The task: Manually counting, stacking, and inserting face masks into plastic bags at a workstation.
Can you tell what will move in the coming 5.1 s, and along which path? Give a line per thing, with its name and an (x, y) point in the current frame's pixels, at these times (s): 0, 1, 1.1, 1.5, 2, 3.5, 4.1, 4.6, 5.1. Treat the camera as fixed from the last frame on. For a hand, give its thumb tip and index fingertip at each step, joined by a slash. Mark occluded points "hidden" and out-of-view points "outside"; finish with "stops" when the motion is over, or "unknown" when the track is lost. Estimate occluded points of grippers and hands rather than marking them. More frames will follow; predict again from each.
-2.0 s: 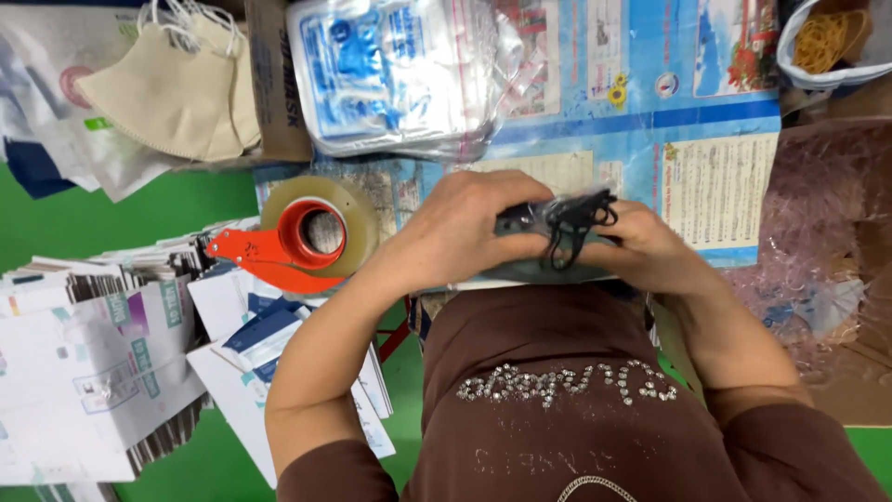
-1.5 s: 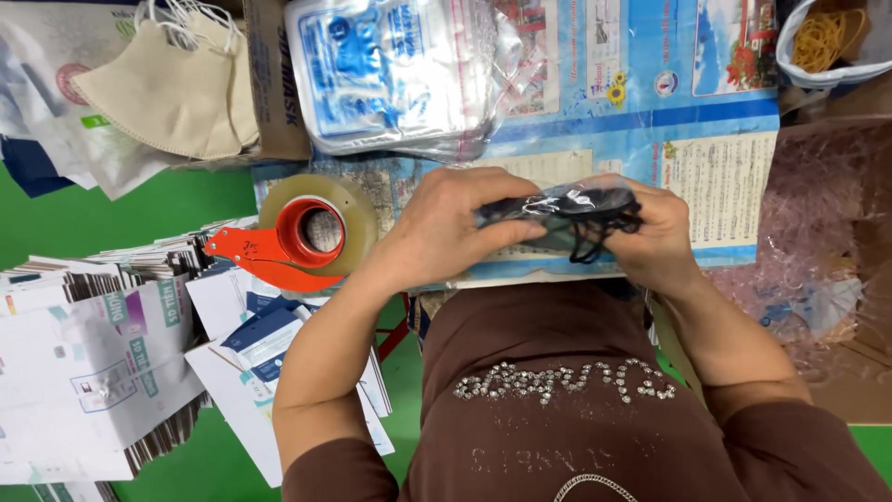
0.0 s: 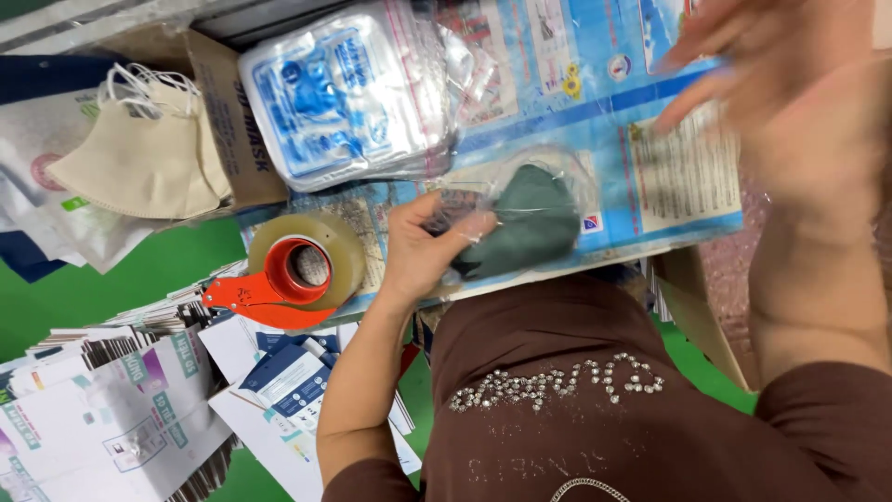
clear bag of green masks: (519, 220) (516, 247) (509, 245) (507, 257) (521, 258) (556, 305) (541, 263) (500, 225) outside
left hand: (485, 221)/(483, 206) (492, 232)/(498, 214) (492, 234)/(497, 199) (494, 250)/(463, 167) (497, 245)/(466, 168) (491, 251)/(488, 186) (479, 281)/(481, 272) (439, 250)/(443, 237) (244, 130)/(196, 94)
right hand: (599, 134)/(598, 112) (559, 104)/(537, 79) (544, 201)/(535, 195) (475, 174)/(462, 152) (496, 159)/(491, 144) (618, 250)/(602, 232) (599, 212)/(586, 198) (528, 171)/(519, 144) unknown

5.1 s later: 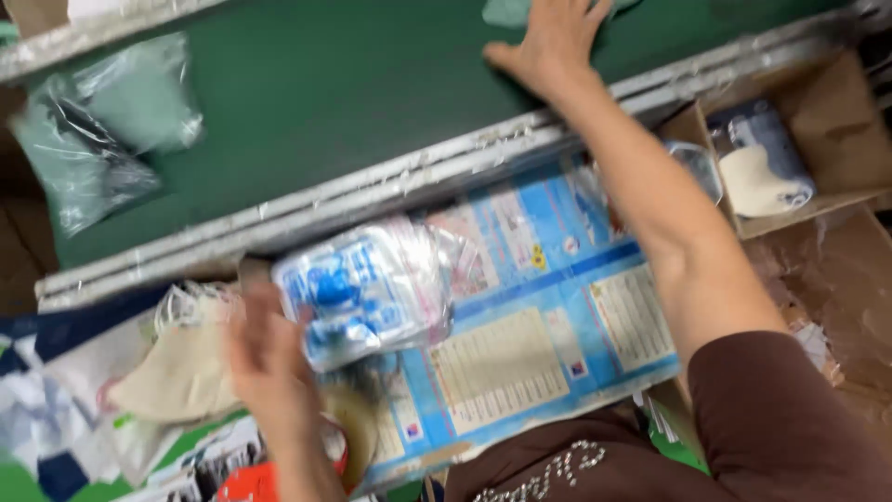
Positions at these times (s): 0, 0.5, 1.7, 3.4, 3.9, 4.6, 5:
stack of green masks: hidden outside hidden outside (489, 66) (551, 201) (452, 284)
left hand: (279, 323)/(248, 305) (491, 349)/(492, 340) (470, 340)/(469, 333) (484, 329)/(487, 322) (464, 313)/(449, 277) (361, 280)/(376, 272) (453, 317)/(452, 295)

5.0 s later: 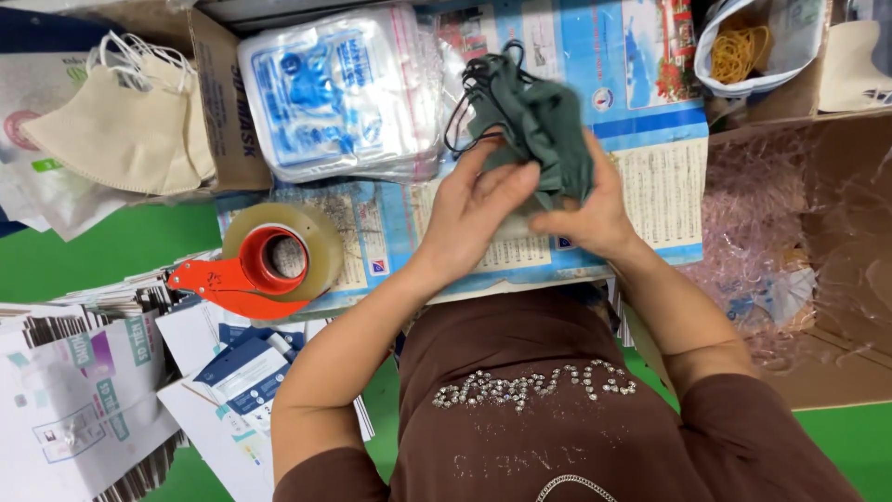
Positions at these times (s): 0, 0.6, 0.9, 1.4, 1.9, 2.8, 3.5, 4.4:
stack of green masks: (537, 128) (514, 212) (496, 225) (529, 239) (511, 238) (534, 195) (518, 260) (480, 94)
left hand: (513, 173)/(512, 145) (484, 244)/(476, 196) (488, 252)/(480, 198) (381, 198)/(475, 220) (497, 244)/(494, 191) (504, 249)/(507, 225) (510, 246)/(524, 214) (370, 123)/(366, 114)
right hand: (533, 204)/(555, 131) (545, 250)/(552, 153) (525, 244)/(515, 178) (544, 232)/(543, 183) (514, 230)/(512, 177) (540, 236)/(548, 191) (527, 247)/(513, 212) (462, 129)/(462, 101)

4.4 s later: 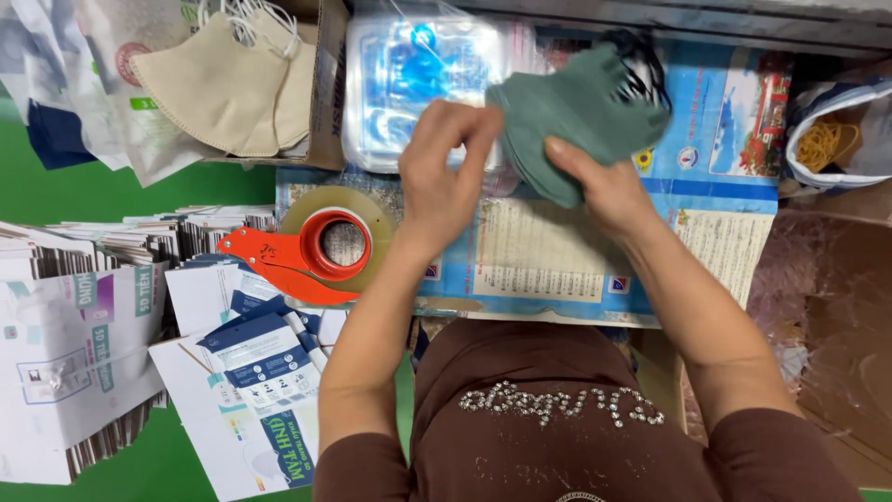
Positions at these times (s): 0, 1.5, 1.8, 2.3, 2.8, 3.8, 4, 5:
stack of green masks: (578, 119) (598, 227) (612, 295) (590, 259) (658, 294) (615, 313) (627, 291) outside
clear plastic bag: (453, 91) (603, 214) (609, 278) (586, 248) (658, 283) (615, 313) (627, 291) outside
left hand: (483, 122)/(483, 113) (577, 226)/(540, 224) (601, 261)/(603, 178) (565, 236)/(569, 183) (616, 251)/(636, 230) (540, 296)/(535, 283) (535, 265)/(533, 253) (514, 213)/(512, 172)
right hand: (553, 148)/(554, 120) (701, 222)/(722, 210) (624, 198)/(637, 170) (722, 258)/(733, 245) (706, 308)/(714, 282) (646, 281)/(644, 264) (670, 233)/(665, 200) unknown

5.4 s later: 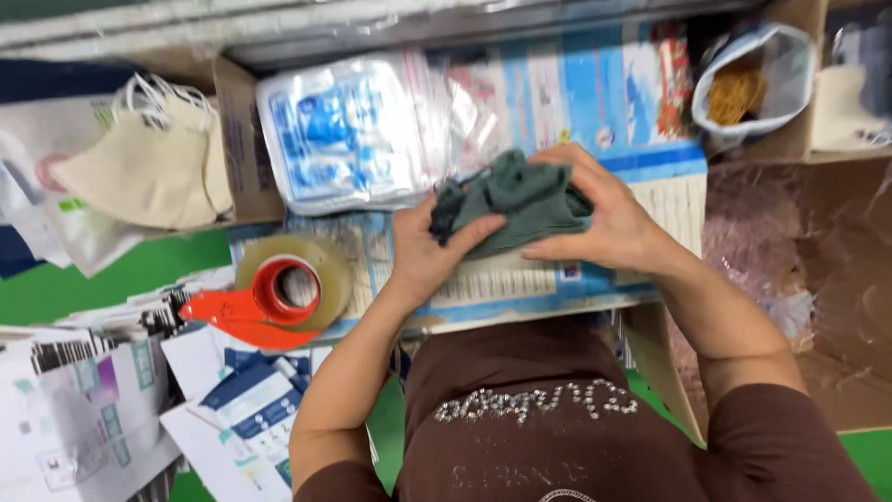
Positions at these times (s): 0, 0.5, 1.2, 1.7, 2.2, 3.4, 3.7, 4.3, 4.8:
stack of green masks: (513, 204) (641, 273) (515, 275) (521, 244) (529, 282) (501, 156) (516, 168) (543, 256) (507, 255)
clear plastic bag: hidden hidden hidden hidden hidden (401, 189) (393, 224) (496, 276) (507, 255)
left hand: (496, 227)/(475, 190) (360, 236)/(461, 215) (497, 280)/(499, 239) (454, 275)/(503, 260) (505, 279)/(522, 239) (437, 214)/(437, 197) (438, 210)/(432, 193) (497, 290)/(489, 256) (499, 271)/(492, 225)
right hand: (530, 253)/(522, 168) (546, 260)/(548, 220) (524, 259)/(519, 224) (542, 302)/(531, 242) (526, 257)/(523, 227) (478, 200)/(481, 160) (484, 214)/(489, 180) (504, 278)/(497, 233) (519, 286)/(501, 253)

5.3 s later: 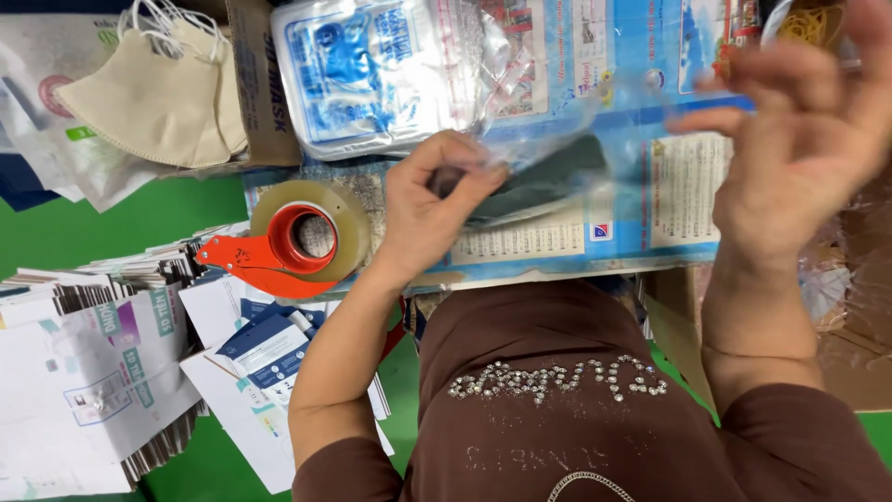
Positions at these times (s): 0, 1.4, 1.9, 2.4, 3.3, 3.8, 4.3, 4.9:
stack of green masks: (537, 181) (561, 240) (648, 249) (607, 299) (654, 252) outside stops
clear plastic bag: (544, 167) (556, 223) (650, 238) (605, 296) (655, 247) outside stops
stack of green masks: hidden hidden hidden hidden hidden hidden outside (542, 146)
left hand: (501, 177)/(486, 179) (525, 233)/(536, 178) (568, 213)/(591, 191) (513, 257)/(535, 254) (545, 231)/(542, 220) (493, 81)/(473, 42) (513, 221)/(519, 201) (511, 168)/(504, 128)
right hand: (701, 118)/(755, 59) (726, 170)/(743, 148) (735, 263)/(749, 256) (635, 255)/(626, 244) (748, 192)/(763, 175) (849, 190)/outside outside (591, 199)/(603, 95)

